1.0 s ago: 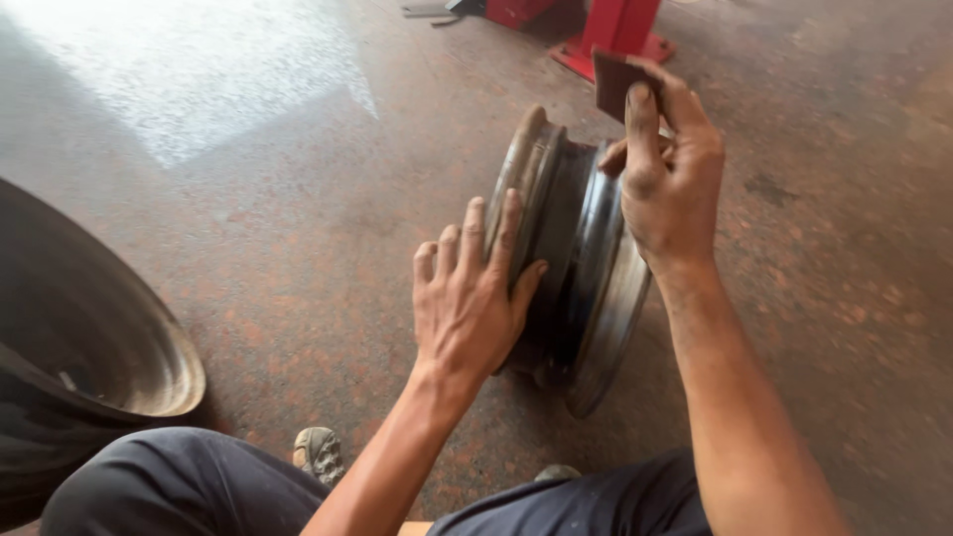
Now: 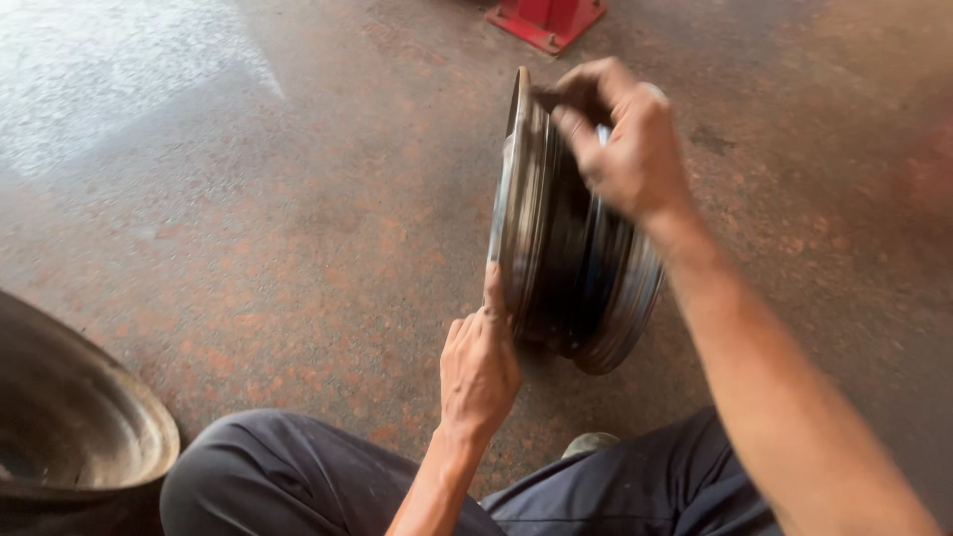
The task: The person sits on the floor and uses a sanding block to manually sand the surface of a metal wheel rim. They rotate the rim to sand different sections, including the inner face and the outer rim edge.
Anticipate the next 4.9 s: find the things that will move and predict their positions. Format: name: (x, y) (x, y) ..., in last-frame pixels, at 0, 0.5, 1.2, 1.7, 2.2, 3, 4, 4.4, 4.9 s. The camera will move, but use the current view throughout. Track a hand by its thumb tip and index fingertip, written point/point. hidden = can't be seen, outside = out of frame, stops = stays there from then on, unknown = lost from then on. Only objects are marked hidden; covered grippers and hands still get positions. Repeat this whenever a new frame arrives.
metal wheel rim: (576, 231) (559, 218) (548, 216) (544, 208) (543, 211) (538, 218) (540, 203) (537, 202) (542, 194)
dark brown sanding block: (566, 101) (490, 169) (500, 141) (499, 150) (491, 171) (476, 153) (486, 175) (486, 149) (484, 160)
left hand: (502, 321)/(481, 267) (511, 247)/(504, 215) (510, 232)/(506, 223) (504, 231)/(498, 220) (508, 244)/(495, 215) (512, 259)/(495, 230) (501, 240)/(491, 210) (506, 239)/(496, 207) (503, 229)/(493, 200)
right hand: (558, 116)/(559, 95) (491, 193)/(483, 165) (506, 170)/(504, 142) (503, 171)/(497, 143) (495, 185)/(485, 148) (476, 170)/(477, 145) (487, 184)/(490, 155) (500, 203)/(495, 165) (487, 184)/(485, 155)

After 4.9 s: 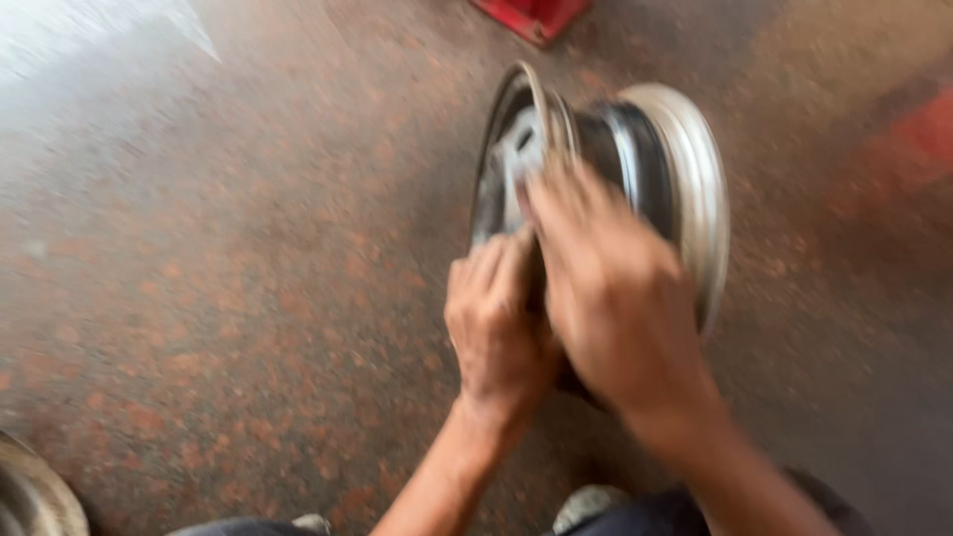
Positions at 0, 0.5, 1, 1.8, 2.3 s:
metal wheel rim: (600, 232) (595, 249) (601, 258) (605, 253) (604, 247)
dark brown sanding block: (538, 188) (534, 227) (550, 215) (568, 183) (571, 142)
left hand: (543, 273)/(532, 234) (554, 272)/(537, 232) (554, 279)/(542, 234) (559, 299)/(542, 255) (553, 301)/(542, 263)
right hand: (542, 222)/(538, 180) (542, 246)/(537, 201) (554, 239)/(551, 193) (561, 235)/(563, 195) (561, 176)/(559, 146)

